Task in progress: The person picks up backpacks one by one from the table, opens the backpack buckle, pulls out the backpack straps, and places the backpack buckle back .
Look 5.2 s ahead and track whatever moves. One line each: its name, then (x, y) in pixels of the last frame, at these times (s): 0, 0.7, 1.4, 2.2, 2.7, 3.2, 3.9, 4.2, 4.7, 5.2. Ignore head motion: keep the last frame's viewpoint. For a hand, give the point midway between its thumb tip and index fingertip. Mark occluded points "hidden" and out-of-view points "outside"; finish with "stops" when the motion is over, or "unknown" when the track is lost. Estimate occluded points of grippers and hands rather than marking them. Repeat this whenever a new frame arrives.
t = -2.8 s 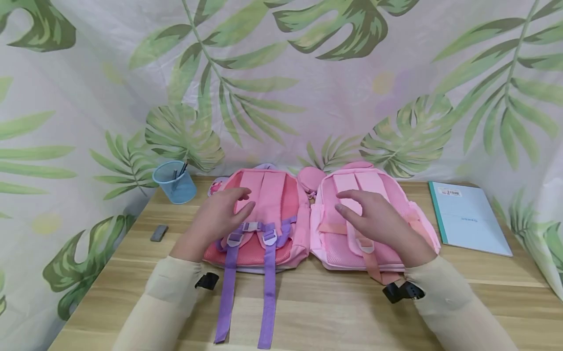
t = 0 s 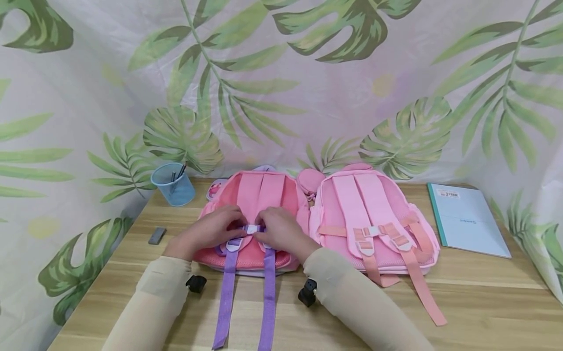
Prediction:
left hand: (238, 230) (240, 231) (239, 230) (239, 230) (238, 230) (239, 230) (234, 226) (231, 222) (228, 218) (226, 214)
right hand: (247, 229) (247, 230) (248, 230) (250, 218) (254, 220) (258, 224) (255, 220) (250, 220) (243, 221) (239, 220)

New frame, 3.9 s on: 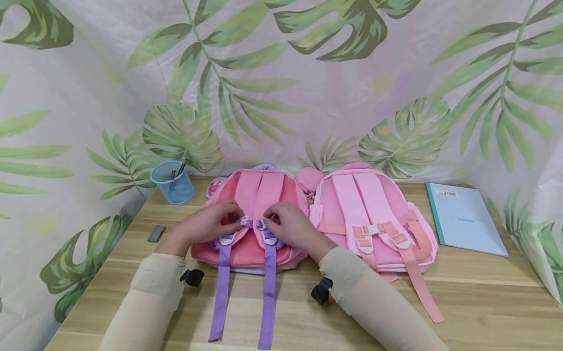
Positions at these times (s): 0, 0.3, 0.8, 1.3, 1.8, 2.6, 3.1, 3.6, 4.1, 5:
left hand: (234, 224) (231, 220) (227, 216) (226, 212) stops
right hand: (255, 218) (250, 218) (243, 219) (238, 218) (239, 214) (239, 204) (239, 206) (236, 207) (231, 206) (236, 206)

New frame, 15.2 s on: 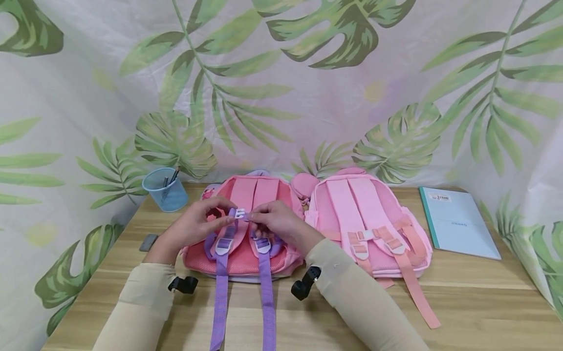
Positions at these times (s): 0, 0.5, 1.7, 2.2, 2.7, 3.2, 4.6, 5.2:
left hand: (225, 216) (227, 218) (230, 227) (230, 229) (231, 230) (229, 212) stops

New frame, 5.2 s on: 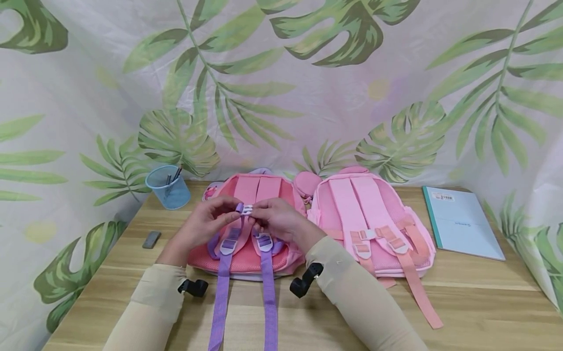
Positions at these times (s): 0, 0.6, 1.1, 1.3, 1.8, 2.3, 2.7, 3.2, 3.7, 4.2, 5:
left hand: (230, 210) (229, 210) (229, 211) (231, 211) (237, 220) (238, 224) (237, 228) (238, 227) (235, 204) stops

